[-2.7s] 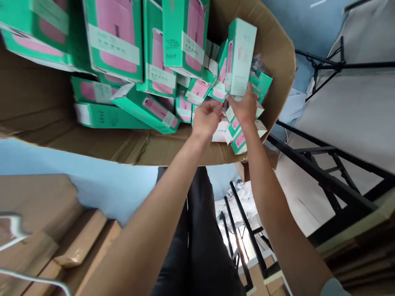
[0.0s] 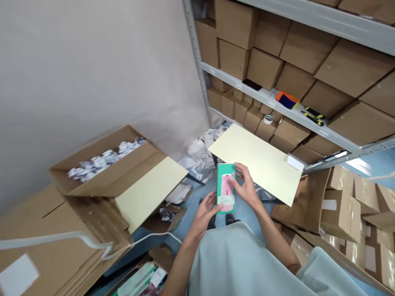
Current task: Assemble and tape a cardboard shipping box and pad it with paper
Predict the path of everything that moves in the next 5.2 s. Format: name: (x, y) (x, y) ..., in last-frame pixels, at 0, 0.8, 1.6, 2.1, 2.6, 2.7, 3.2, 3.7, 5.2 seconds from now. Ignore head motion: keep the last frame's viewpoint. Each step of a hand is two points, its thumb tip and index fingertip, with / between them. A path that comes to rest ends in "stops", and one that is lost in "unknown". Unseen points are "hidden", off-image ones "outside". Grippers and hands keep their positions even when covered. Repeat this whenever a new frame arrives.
green and pink product box: (226, 188) (236, 140) (265, 135) (265, 142) (262, 136) (262, 135) (256, 133) (254, 129) (256, 134)
left hand: (223, 203)/(219, 191) (225, 143)/(228, 147) (256, 138)/(253, 136) (263, 148)/(259, 148) (259, 143)/(253, 139) (257, 139)/(253, 138) (251, 139)/(250, 140) (249, 139)/(245, 133) (249, 141)/(250, 141)
right hand: (230, 177)/(233, 164) (245, 135)/(252, 135) (266, 135)/(278, 134) (268, 141)/(276, 139) (262, 137)/(276, 133) (263, 136)/(275, 134) (257, 134)/(269, 131) (251, 132)/(267, 129) (256, 135)/(265, 129)

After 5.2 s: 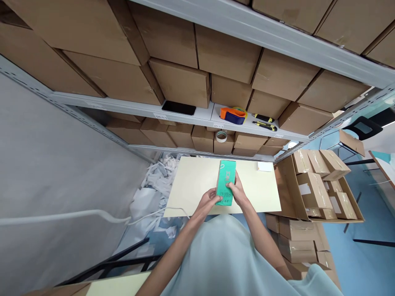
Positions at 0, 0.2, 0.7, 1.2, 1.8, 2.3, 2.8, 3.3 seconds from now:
green and pink product box: (226, 183) (225, 180) (228, 182) (227, 183) (228, 181) (217, 180) (197, 181) (182, 175)
left hand: (222, 197)/(222, 191) (223, 194)/(220, 188) (226, 197)/(223, 191) (224, 198)/(228, 193) (218, 193)/(221, 190) (216, 196)/(216, 190) (196, 195)/(190, 194) (180, 185)/(177, 181)
right hand: (226, 184)/(230, 165) (227, 182)/(233, 164) (228, 180)/(231, 165) (233, 181)/(229, 173) (230, 183)/(234, 167) (225, 184)/(230, 167) (197, 198)/(200, 184) (178, 190)/(183, 182)

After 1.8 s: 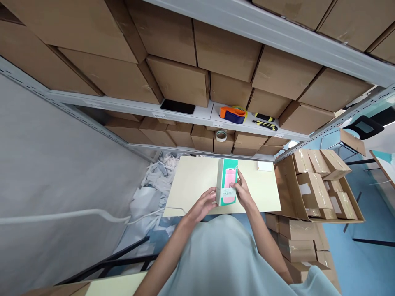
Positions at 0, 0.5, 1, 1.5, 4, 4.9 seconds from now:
green and pink product box: (227, 182) (217, 180) (198, 181) (184, 175) (186, 171) (186, 171)
left hand: (217, 193)/(221, 190) (215, 196)/(215, 190) (196, 195)/(189, 194) (180, 185)/(177, 181) unknown
right hand: (230, 183)/(234, 167) (225, 185)/(230, 168) (196, 198)/(200, 184) (177, 190)/(182, 182) outside unknown

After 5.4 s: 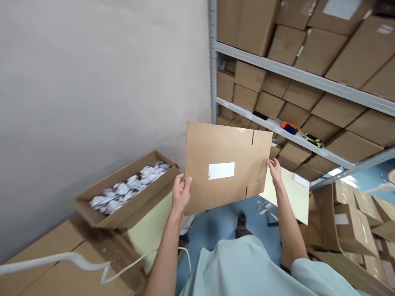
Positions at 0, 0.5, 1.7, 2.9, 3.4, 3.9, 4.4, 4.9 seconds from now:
brown cardboard shipping box with white label: (226, 166) (282, 156) (281, 149) (288, 150) (287, 151) (290, 151) (289, 153) (286, 156)
left hand: (190, 178)/(188, 177) (257, 150)/(252, 150) (261, 138)/(260, 142) (270, 144)/(271, 142) (273, 147)/(274, 148) (278, 152)/(270, 141) (277, 151)/(274, 143) (272, 150)/(269, 150)
right hand: (267, 160)/(273, 157) (308, 172)/(306, 172) (311, 166)/(305, 168) (297, 161)/(297, 160) (294, 163)/(302, 156) (312, 160)/(323, 160) (308, 162)/(314, 161) (306, 164)/(307, 167)

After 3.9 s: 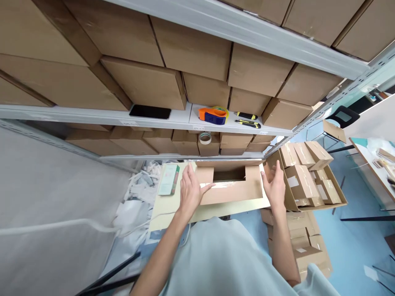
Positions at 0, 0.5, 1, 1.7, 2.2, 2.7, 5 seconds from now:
brown cardboard shipping box with white label: (229, 183) (229, 183) (228, 181) (224, 181) (222, 181) (210, 194) (210, 194)
orange and blue tape dispenser: (213, 116) (213, 116) (213, 116) (213, 116) (213, 116) (213, 116) (228, 162)
left hand: (214, 180)/(195, 164) (212, 180)/(202, 168) (204, 179)/(202, 174) (197, 177)/(193, 165) (196, 176)/(197, 166) (195, 141)/(200, 135) (203, 274)/(208, 262)
right hand: (261, 171)/(272, 161) (258, 173)/(263, 163) (256, 173)/(257, 166) (255, 178)/(258, 171) (253, 175)/(257, 166) (237, 145)/(239, 134) (226, 185)/(224, 162)

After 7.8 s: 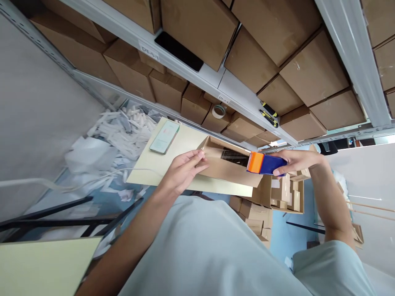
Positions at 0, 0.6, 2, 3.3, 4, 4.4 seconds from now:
brown cardboard shipping box with white label: (227, 163) (219, 152) (219, 158) (239, 163) (253, 163) (249, 163)
orange and blue tape dispenser: (267, 164) (248, 157) (242, 160) (291, 179) (292, 175) (290, 175)
left hand: (206, 153)/(204, 157) (199, 145)/(197, 149) (220, 169)/(211, 134) (227, 161)/(209, 140) (239, 162)/(232, 139) (236, 159)/(232, 141)
right hand: (274, 177)/(274, 174) (253, 166)/(257, 170) (242, 168)/(251, 173) (298, 185)/(298, 191) (298, 182)/(298, 186) (297, 181)/(296, 185)

